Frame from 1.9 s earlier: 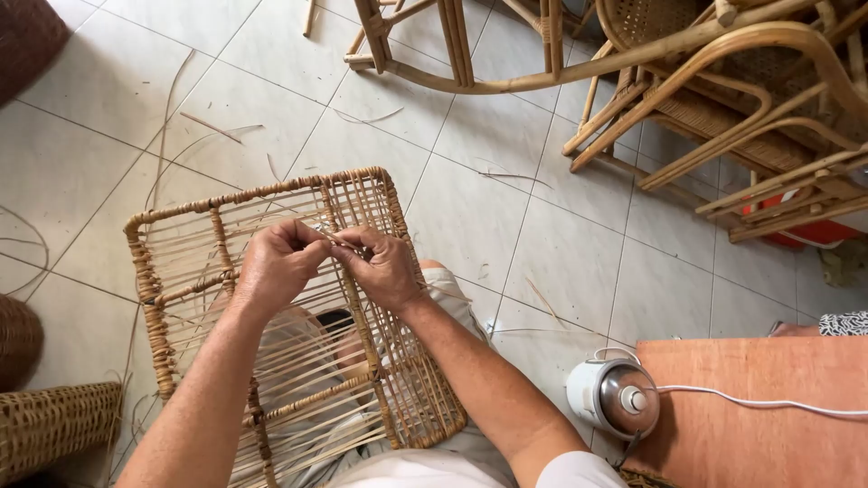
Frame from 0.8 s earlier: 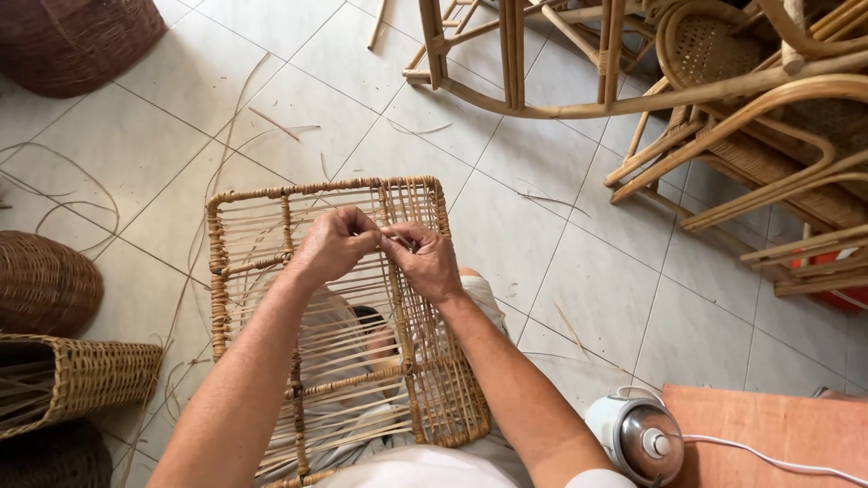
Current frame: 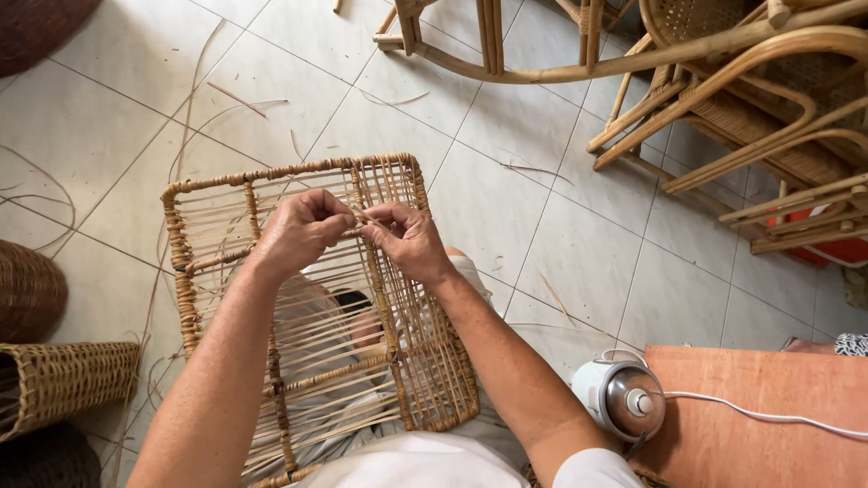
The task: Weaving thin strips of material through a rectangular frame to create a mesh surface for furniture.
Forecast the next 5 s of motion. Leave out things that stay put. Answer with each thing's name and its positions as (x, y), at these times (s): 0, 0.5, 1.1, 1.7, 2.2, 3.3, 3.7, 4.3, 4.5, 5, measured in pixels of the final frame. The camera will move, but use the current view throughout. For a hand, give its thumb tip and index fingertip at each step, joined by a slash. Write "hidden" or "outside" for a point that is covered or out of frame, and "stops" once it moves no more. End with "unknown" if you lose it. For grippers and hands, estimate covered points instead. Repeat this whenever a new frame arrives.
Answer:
long thin rattan strip: (359, 218) (354, 215) (381, 217) (381, 217) (382, 225) (346, 229) (327, 226) (314, 215) (333, 206) (379, 227)
left hand: (344, 227)/(347, 221) (345, 228)/(345, 222) (355, 224)/(356, 218) (365, 221)/(366, 216) (367, 228)/(371, 221) (319, 247)/(314, 240) (271, 228)/(262, 221) (275, 225)/(277, 209) (313, 208)/(312, 187) (352, 216)/(347, 191)
right hand: (362, 227)/(362, 216) (353, 227)/(355, 218) (406, 221)/(399, 219) (397, 212)/(393, 218) (394, 224)/(395, 224) (377, 222)/(378, 226) (370, 225)/(369, 232) (351, 211)/(341, 214) (354, 211)/(343, 222) (399, 219)/(390, 225)

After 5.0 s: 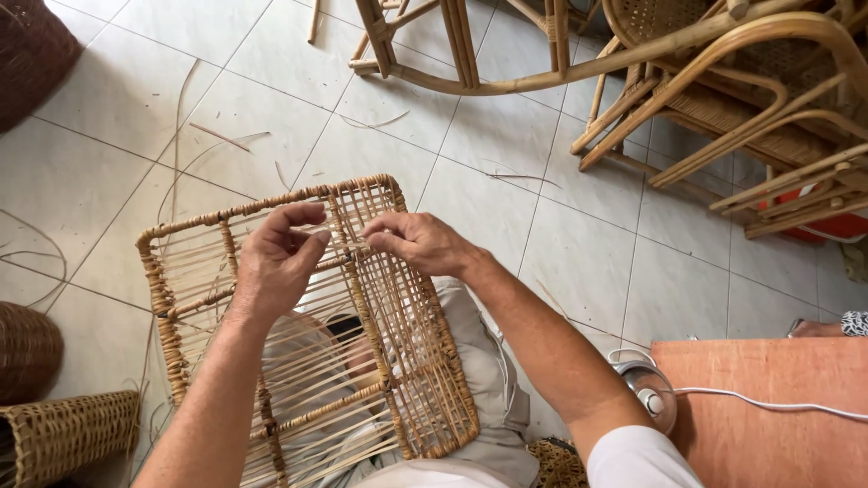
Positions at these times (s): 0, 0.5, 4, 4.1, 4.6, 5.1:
long thin rattan strip: (355, 245) (392, 258) (578, 218) (528, 201) (567, 197) (391, 263)
left hand: (327, 238)/(320, 214) (365, 271)/(369, 235) (181, 177)/(190, 167) (255, 221)/(252, 210) (96, 197)/(104, 195) (348, 266)/(355, 258)
right hand: (374, 236)/(366, 243) (407, 263)/(400, 270) (592, 220)/(594, 186) (546, 211)/(556, 164) (623, 201)/(619, 202) (418, 276)/(411, 268)

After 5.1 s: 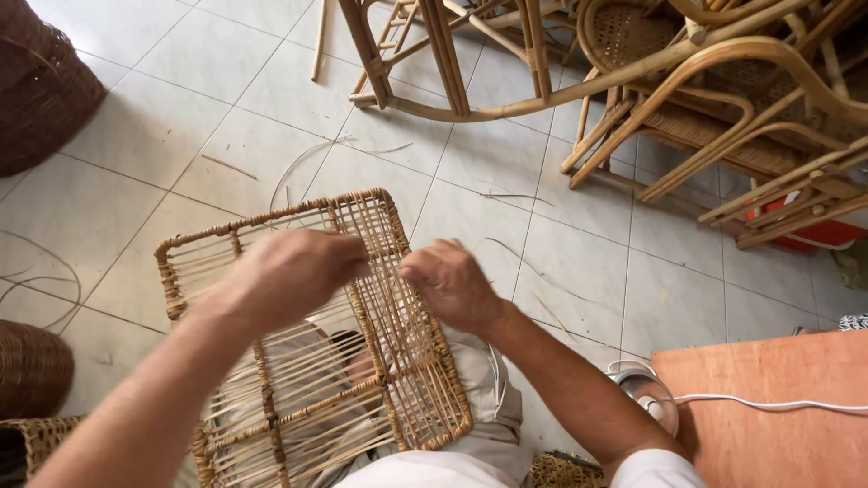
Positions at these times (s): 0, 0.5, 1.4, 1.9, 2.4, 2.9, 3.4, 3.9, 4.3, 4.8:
long thin rattan strip: (387, 263) (543, 209) (387, 286) (354, 285) (347, 291) (356, 299) (350, 312) (346, 322) (351, 311) (358, 322)
left hand: (347, 265)/(354, 260) (221, 263)/(221, 255) (370, 295)/(368, 297) (322, 293)/(321, 283) (308, 279)/(310, 266) (313, 287)/(311, 284) (335, 304)/(337, 300) (320, 313)/(319, 300) (327, 297)/(323, 283) (335, 310)/(347, 311)
right hand: (411, 274)/(406, 269) (547, 206)/(547, 184) (401, 287)/(386, 278) (387, 292)/(370, 291) (373, 303)/(365, 299) (381, 302)/(373, 300) (363, 317)/(353, 310) (363, 315)/(353, 302) (366, 313)/(353, 322) (376, 322)/(358, 325)

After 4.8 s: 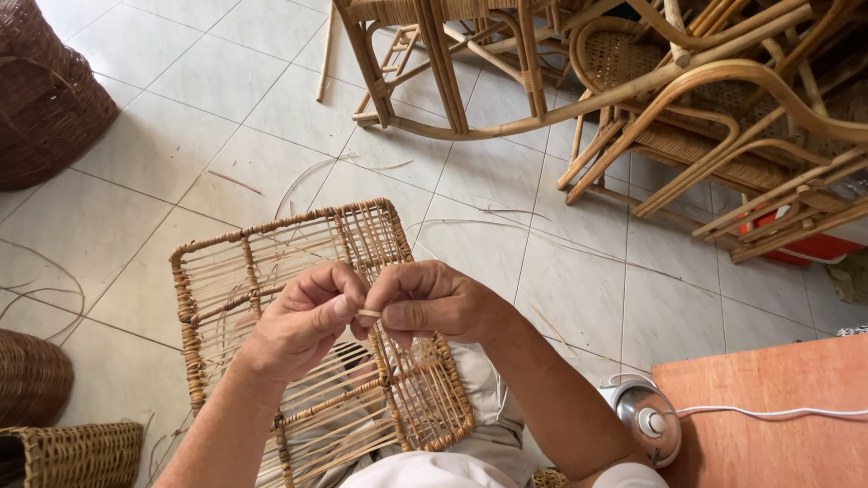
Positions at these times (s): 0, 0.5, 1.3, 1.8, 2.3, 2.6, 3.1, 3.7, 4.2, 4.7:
long thin rattan strip: (369, 313) (377, 317) (374, 286) (369, 277) (374, 268) (369, 287) (371, 278) (371, 297) (369, 302) (357, 303)
left hand: (347, 302)/(358, 305) (370, 312)/(360, 315) (368, 295)/(366, 302) (356, 282)/(350, 279) (371, 299)/(369, 281) (362, 302)/(368, 293) (368, 291)/(367, 273) (358, 297)/(358, 304) (349, 301)/(351, 309) (307, 303)/(312, 308)
right hand: (387, 312)/(369, 314) (392, 319)/(380, 317) (383, 294)/(388, 284) (381, 289)/(373, 278) (377, 298)/(378, 294) (375, 308)/(375, 302) (380, 303)/(357, 276) (383, 307)/(365, 281) (384, 313)/(371, 289) (398, 314)/(385, 294)

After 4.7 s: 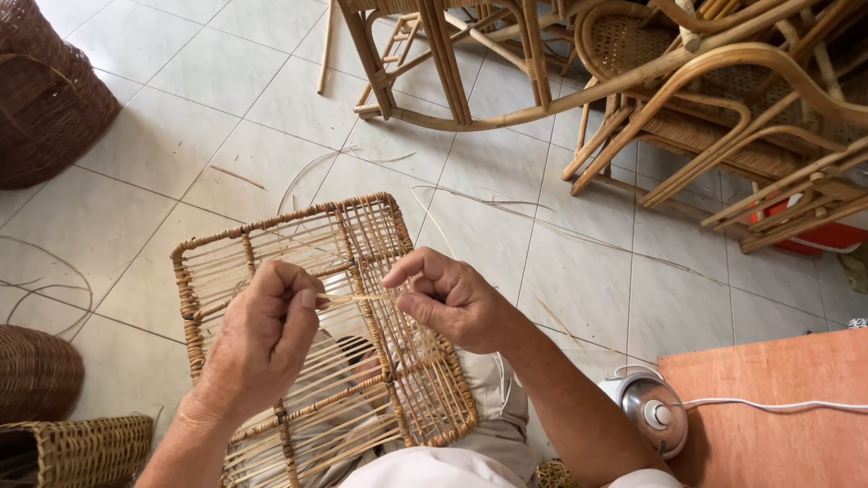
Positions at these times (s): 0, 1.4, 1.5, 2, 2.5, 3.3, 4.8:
long thin rattan strip: (361, 298) (365, 308) (363, 307) (345, 317) (365, 306) (360, 318) (344, 321)
left hand: (311, 298)/(316, 303) (361, 295)/(355, 302) (350, 292)/(347, 302) (291, 274)/(309, 283) (384, 316)/(365, 320) (357, 309)/(349, 301) (308, 295)/(310, 292)
right hand: (403, 310)/(390, 289) (382, 319)/(362, 309) (384, 322)/(359, 306) (407, 331)/(375, 323) (375, 330)/(379, 335) (376, 332)/(364, 346) (376, 346)/(342, 320)

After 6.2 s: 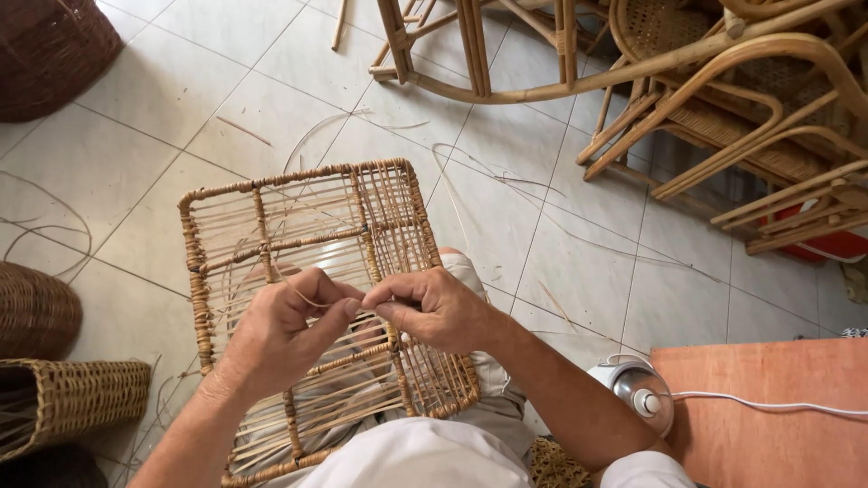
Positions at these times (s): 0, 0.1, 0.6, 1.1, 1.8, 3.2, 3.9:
long thin rattan strip: (358, 306) (357, 311) (350, 311) (339, 337) (403, 325) (371, 220) (385, 224)
left hand: (354, 311)/(341, 322) (352, 313)/(338, 325) (347, 326)/(338, 330) (302, 346)/(298, 343) (395, 327)/(389, 321) (362, 237)/(355, 231) (381, 230)/(380, 211)
right hand: (384, 317)/(368, 315) (384, 320)/(366, 317) (373, 322)/(357, 324) (393, 345)/(361, 336) (411, 323)/(408, 323) (390, 222)/(372, 217) (404, 222)/(387, 224)

